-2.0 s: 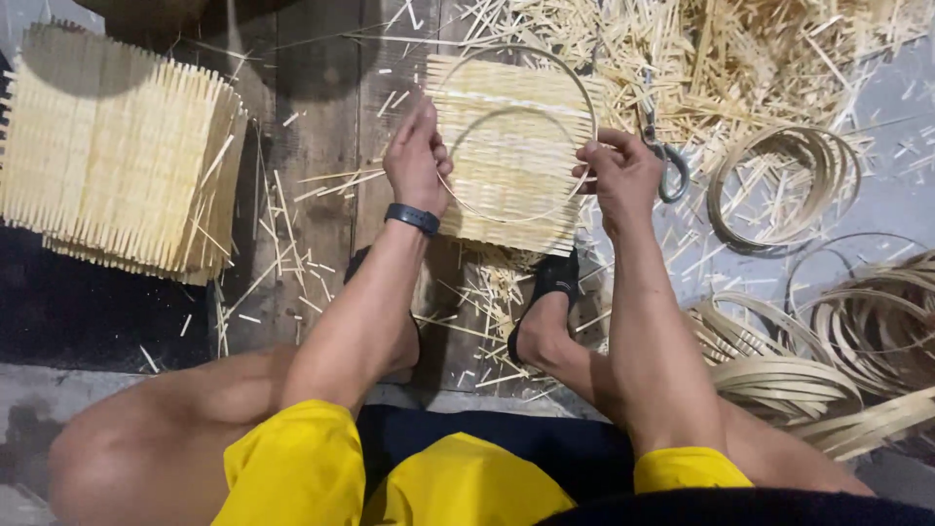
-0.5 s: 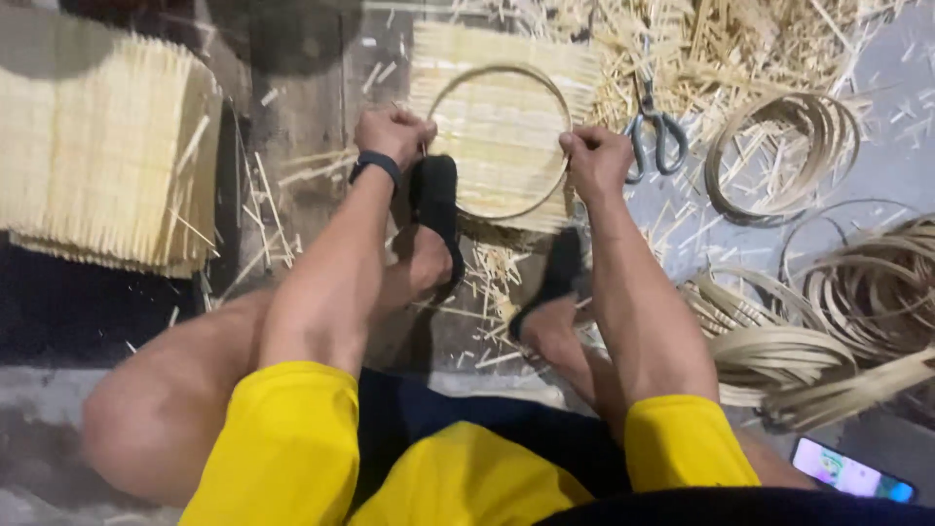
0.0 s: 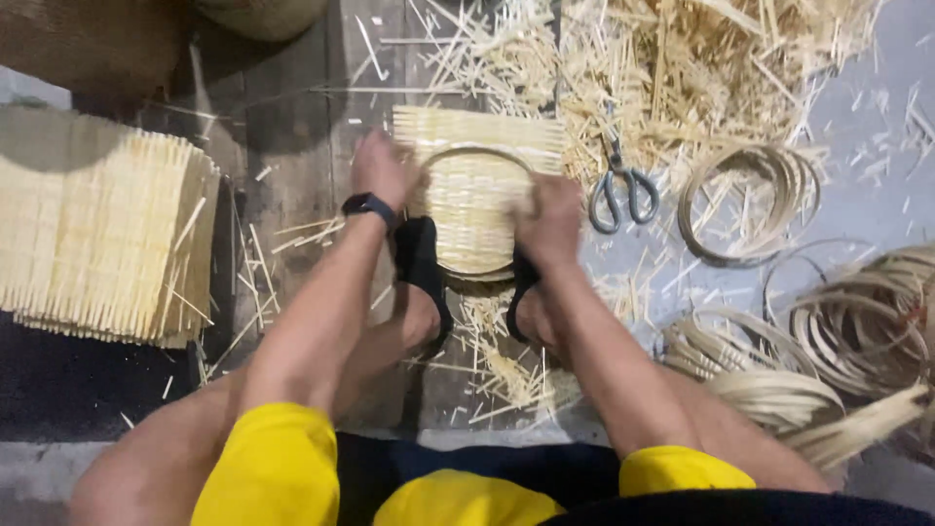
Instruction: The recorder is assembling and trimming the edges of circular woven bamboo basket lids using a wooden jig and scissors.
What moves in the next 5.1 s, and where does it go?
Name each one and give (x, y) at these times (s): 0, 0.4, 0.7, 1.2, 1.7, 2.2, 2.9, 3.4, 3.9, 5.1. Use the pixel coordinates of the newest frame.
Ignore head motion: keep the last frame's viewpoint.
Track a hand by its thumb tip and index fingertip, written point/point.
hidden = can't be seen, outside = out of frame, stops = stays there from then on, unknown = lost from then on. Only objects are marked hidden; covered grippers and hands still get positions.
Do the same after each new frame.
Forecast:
thin bamboo hoop: (473, 212) (487, 186) (483, 183) (475, 195) (468, 148) hidden hidden hidden hidden hidden
woven bamboo mat: (476, 193) (499, 163) (498, 154) (475, 185) (471, 148) (481, 166) (498, 181) (478, 204) (487, 206) (479, 210)
round wooden jig: hidden hidden hidden hidden hidden (474, 177) (494, 184) (475, 204) (484, 210) (479, 216)
large metal scissors: (618, 175) (618, 175) (618, 175) (618, 175) (618, 175) (613, 177) (617, 175) (543, 210) (557, 212) (557, 213)
left hand: (429, 169)/(418, 153) (475, 130)/(475, 125) (473, 122)/(468, 120) (469, 120)/(457, 136) (477, 129)/(457, 95) (491, 205)/(432, 163) (506, 228)/(481, 153) (485, 247)/(485, 167) (512, 238)/(487, 168) (505, 260)/(498, 191)
right hand: (499, 218)/(525, 182) (439, 263)/(445, 211) (449, 243)/(453, 206) (502, 123)/(505, 144) (694, 131)/(699, 144) (601, 216)/(626, 195) (589, 217)/(596, 226) (532, 242)/(547, 257) (571, 238)/(595, 227) (580, 223)/(589, 213)

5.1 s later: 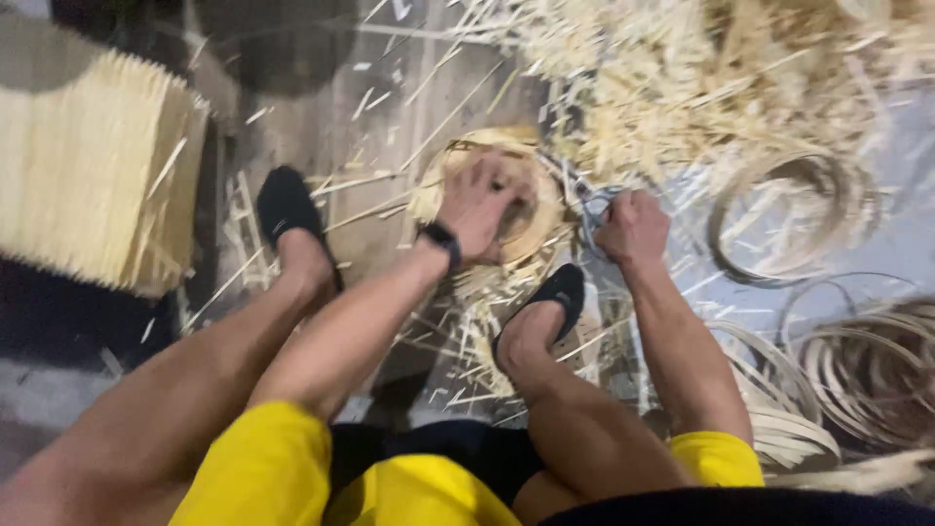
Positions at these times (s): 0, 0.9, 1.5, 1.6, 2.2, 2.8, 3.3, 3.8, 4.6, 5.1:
woven bamboo mat: (488, 199) (486, 186) (495, 196) (493, 198) (502, 191) (507, 206) (510, 196) (516, 212) (518, 229) (515, 210)
round wooden jig: (491, 199) (495, 187) (495, 196) (493, 198) (501, 194) (507, 206) (510, 198) (515, 213) (515, 234) (514, 213)
large metal scissors: (581, 202) (590, 198) (577, 186) (588, 199) (592, 192) (593, 198) (606, 198) (598, 187) (685, 197) (685, 197)
left hand: (512, 251)/(516, 173) (540, 230)/(523, 163) (522, 232)/(537, 206) (524, 248)/(543, 198) (525, 247)/(530, 165) (509, 245)/(532, 173) (521, 254)/(542, 179) (526, 262)/(558, 203) (540, 168)/(525, 160) (466, 180)/(458, 176)
right hand: (606, 215)/(618, 205) (594, 216)/(620, 204) (593, 210)/(617, 199) (605, 219)/(618, 206) (608, 211)/(630, 201) (604, 213)/(629, 200) (626, 208)/(641, 192) (619, 206)/(645, 190) (572, 224)/(574, 224) (568, 240)/(564, 242)

